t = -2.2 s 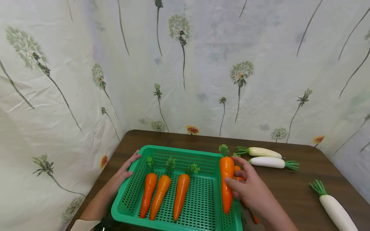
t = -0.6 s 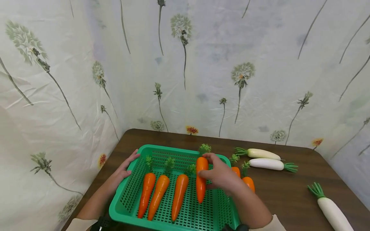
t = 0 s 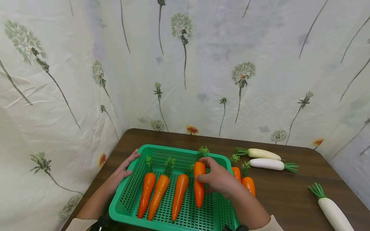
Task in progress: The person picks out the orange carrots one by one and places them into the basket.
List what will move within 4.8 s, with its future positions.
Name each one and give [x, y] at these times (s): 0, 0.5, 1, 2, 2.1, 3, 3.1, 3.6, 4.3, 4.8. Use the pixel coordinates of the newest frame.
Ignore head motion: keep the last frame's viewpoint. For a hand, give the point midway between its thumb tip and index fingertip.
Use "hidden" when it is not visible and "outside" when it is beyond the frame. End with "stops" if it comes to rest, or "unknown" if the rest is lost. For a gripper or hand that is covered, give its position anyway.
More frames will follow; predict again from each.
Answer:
orange carrot: [199, 182] [198, 187] [192, 196] [198, 200] stops
orange carrot: [249, 189] [249, 189] [249, 189] [249, 189] [249, 189] [249, 189] [249, 189] [249, 189] [252, 198] [252, 198]
right hand: [204, 167] [202, 172] [201, 176] [213, 169] [216, 168] [243, 169] [244, 170] [249, 176] [253, 180] [252, 181]

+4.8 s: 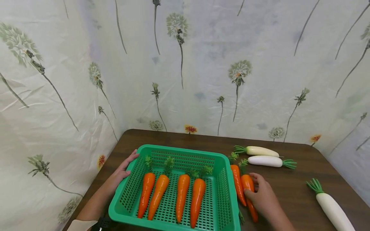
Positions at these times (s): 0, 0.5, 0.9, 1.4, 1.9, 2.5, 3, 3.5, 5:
orange carrot: [250, 195] [249, 195] [249, 194] [249, 194] [249, 191] [248, 187] [246, 187] [246, 186] [235, 186]
right hand: [251, 179] [251, 179] [252, 177] [253, 177] [253, 174] [254, 171] [253, 170] [252, 169] [242, 166]

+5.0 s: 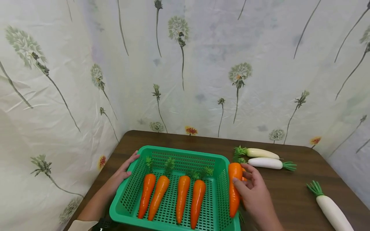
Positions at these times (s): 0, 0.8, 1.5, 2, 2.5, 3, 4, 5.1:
orange carrot: [235, 187] [227, 182] [218, 179] [210, 177] [204, 173] [197, 172] [182, 173] [178, 181]
right hand: [242, 168] [234, 163] [226, 160] [217, 157] [211, 154] [203, 154] [188, 156] [183, 166]

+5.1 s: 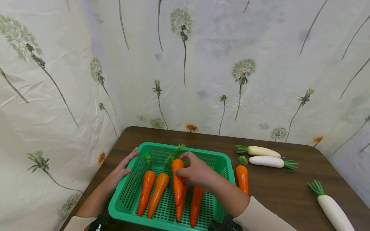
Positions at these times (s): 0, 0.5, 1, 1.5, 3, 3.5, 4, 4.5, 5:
orange carrot: [178, 179] [172, 191] [172, 194] stops
right hand: [184, 164] [184, 167] [185, 168] [188, 164] [217, 162] [229, 161] [240, 160] [245, 164] [250, 166]

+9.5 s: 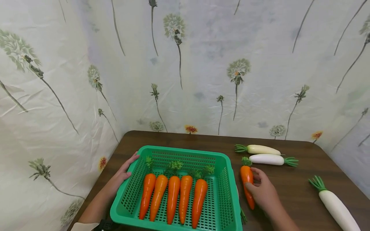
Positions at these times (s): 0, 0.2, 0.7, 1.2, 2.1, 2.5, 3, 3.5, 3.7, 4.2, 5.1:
orange carrot: [248, 185] [247, 185] [245, 184] [243, 184] [241, 183] [242, 183] [241, 185] [242, 184] [241, 185] [239, 184] [229, 179]
right hand: [253, 173] [252, 173] [251, 172] [249, 171] [247, 170] [247, 171] [247, 172] [249, 171] [249, 170] [246, 168] [236, 163]

